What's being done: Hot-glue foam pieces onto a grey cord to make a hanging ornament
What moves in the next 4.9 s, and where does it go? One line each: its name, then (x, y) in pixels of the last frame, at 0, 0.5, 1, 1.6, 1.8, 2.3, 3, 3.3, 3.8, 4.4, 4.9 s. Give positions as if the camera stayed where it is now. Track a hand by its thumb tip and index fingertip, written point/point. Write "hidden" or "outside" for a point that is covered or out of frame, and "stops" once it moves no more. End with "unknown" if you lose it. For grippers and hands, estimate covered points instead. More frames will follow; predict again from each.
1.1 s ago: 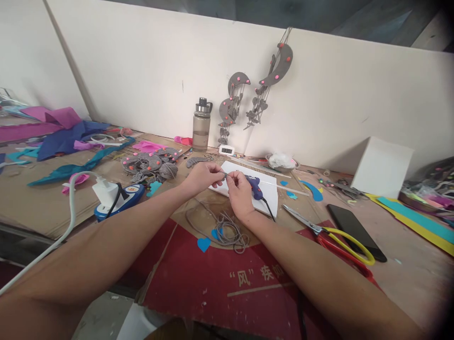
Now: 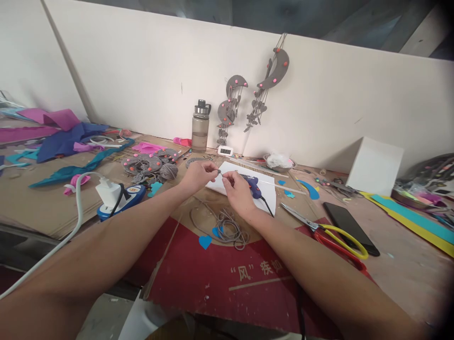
blue hot glue gun: (251, 183) (251, 183) (251, 183) (251, 183) (251, 183) (251, 183) (251, 183) (251, 183) (245, 178) (253, 173) (243, 158)
grey cord: (227, 229) (230, 242) (228, 229) stops
small grey and blue foam piece: (219, 172) (206, 153) (217, 158) (226, 167) (226, 169) (218, 165) (222, 166) (221, 165) (219, 170) (219, 179) (211, 159)
left hand: (217, 173)/(218, 175) (207, 154)/(205, 157) (217, 158)/(216, 160) (224, 168)/(223, 169) (225, 170)/(225, 170) (218, 165)/(215, 167) (221, 167)/(218, 166) (223, 166)/(219, 165) (222, 170)/(216, 171) (225, 180)/(218, 179) (213, 161)/(212, 164)
right hand: (224, 179)/(223, 179) (199, 196)/(193, 197) (227, 170)/(227, 169) (230, 171)/(229, 168) (231, 171)/(230, 171) (237, 170)/(237, 171) (222, 173)/(228, 171) (225, 172)/(224, 178) (245, 180)/(253, 180) (252, 184)/(255, 185) (238, 171)/(238, 161)

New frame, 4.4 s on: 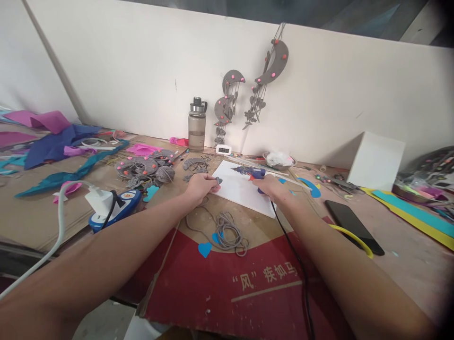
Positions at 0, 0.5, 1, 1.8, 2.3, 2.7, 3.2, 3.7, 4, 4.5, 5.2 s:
blue hot glue gun: (253, 173) (241, 159) (235, 165) (234, 167) (234, 168) (234, 168) (234, 168) (246, 166) (245, 176) (252, 181) hidden
small grey and blue foam piece: (218, 180) (208, 160) (208, 161) (207, 163) (209, 163) (207, 162) (207, 162) (206, 162) (215, 166) (221, 174) (227, 176)
left hand: (224, 182)/(217, 181) (211, 163)/(209, 165) (209, 163)/(209, 165) (210, 164)/(207, 164) (211, 165)/(209, 167) (209, 164)/(207, 165) (209, 161)/(207, 165) (208, 164)/(205, 166) (212, 171)/(211, 169) (221, 176)/(221, 175) (228, 174)/(226, 175)
right hand: (252, 184)/(255, 185) (237, 173)/(237, 162) (230, 177)/(231, 171) (231, 179)/(230, 174) (230, 179)/(230, 175) (231, 179)/(230, 175) (232, 180)/(231, 175) (241, 176)/(243, 176) (245, 182)/(253, 186) (222, 177)/(228, 177) (230, 176)/(231, 180)

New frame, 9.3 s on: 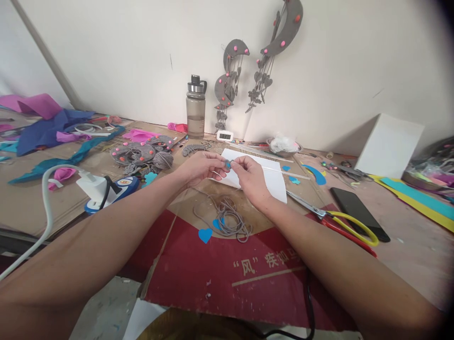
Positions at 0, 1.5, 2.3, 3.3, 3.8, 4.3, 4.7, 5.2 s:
blue hot glue gun: hidden hidden hidden (229, 162) (249, 169) (249, 159) (254, 148) (242, 149)
small grey and blue foam piece: (228, 164) (227, 164) (193, 139) (220, 147) (178, 113) (212, 146) (213, 150) (209, 147)
left hand: (227, 167)/(228, 166) (227, 167)/(226, 169) (195, 142)/(192, 143) (221, 150)/(216, 150) (187, 120)/(181, 125) (214, 149)/(209, 150) (213, 153)/(210, 153) (210, 149)/(205, 151)
right hand: (233, 163)/(234, 167) (232, 165)/(232, 165) (230, 151)/(224, 160) (235, 156)/(235, 172) (252, 165)/(258, 170) (248, 171)/(254, 168) (247, 162)/(250, 150) (237, 163)/(238, 153)

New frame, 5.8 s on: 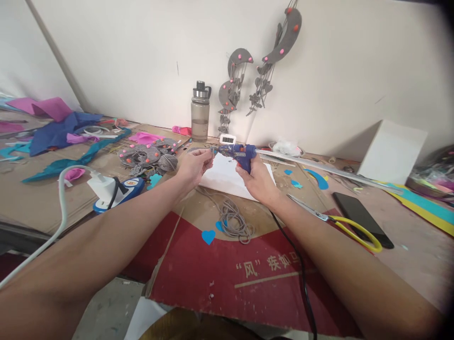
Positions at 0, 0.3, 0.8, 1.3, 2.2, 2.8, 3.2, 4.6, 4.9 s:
blue hot glue gun: (242, 155) (241, 154) (242, 155) (241, 155) (241, 167) hidden hidden hidden hidden
small grey and blue foam piece: (214, 151) (212, 150) (213, 150) (213, 151) (225, 155) (232, 162) stops
left hand: (216, 155)/(210, 156) (215, 153)/(208, 156) (215, 155)/(208, 158) (215, 155)/(208, 157) (222, 160)/(221, 159) (231, 165)/(227, 162) (234, 166)/(229, 162) (229, 164)/(229, 166) (229, 166)/(229, 167)
right hand: (239, 167)/(240, 157) (239, 168)/(241, 157) (239, 168)/(240, 160) (238, 168)/(240, 158) (245, 164)/(249, 168) (235, 169)/(239, 164) (235, 166)/(238, 167) (234, 166)/(237, 171) (233, 167)/(237, 171)

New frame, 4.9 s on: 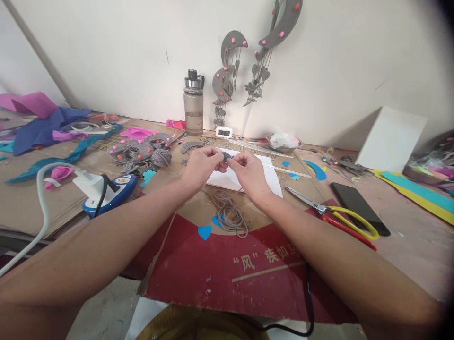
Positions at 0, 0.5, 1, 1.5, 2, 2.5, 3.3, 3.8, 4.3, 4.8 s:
grey cord: (230, 215) (230, 215) (230, 216) (231, 216) (231, 216) (231, 216) (232, 215) (232, 214) (232, 212) (201, 199)
small grey and blue foam piece: (226, 157) (228, 158) (230, 161) (225, 161) (228, 162) (223, 162) (211, 148) (196, 137) (189, 136) (204, 132)
left hand: (224, 159)/(224, 160) (227, 159)/(226, 160) (230, 163)/(231, 161) (223, 161)/(224, 161) (226, 164)/(228, 163) (221, 162)/(221, 164) (210, 148)/(208, 151) (197, 137)/(193, 139) (189, 137)/(186, 138) (206, 132)/(202, 134)
right hand: (229, 160)/(233, 164) (230, 158)/(233, 161) (233, 161)/(235, 163) (228, 161)/(228, 161) (233, 161)/(231, 166) (229, 162)/(228, 159) (224, 166)/(220, 172) (226, 155)/(221, 163) (277, 87)/(257, 106) (203, 242)/(213, 237)

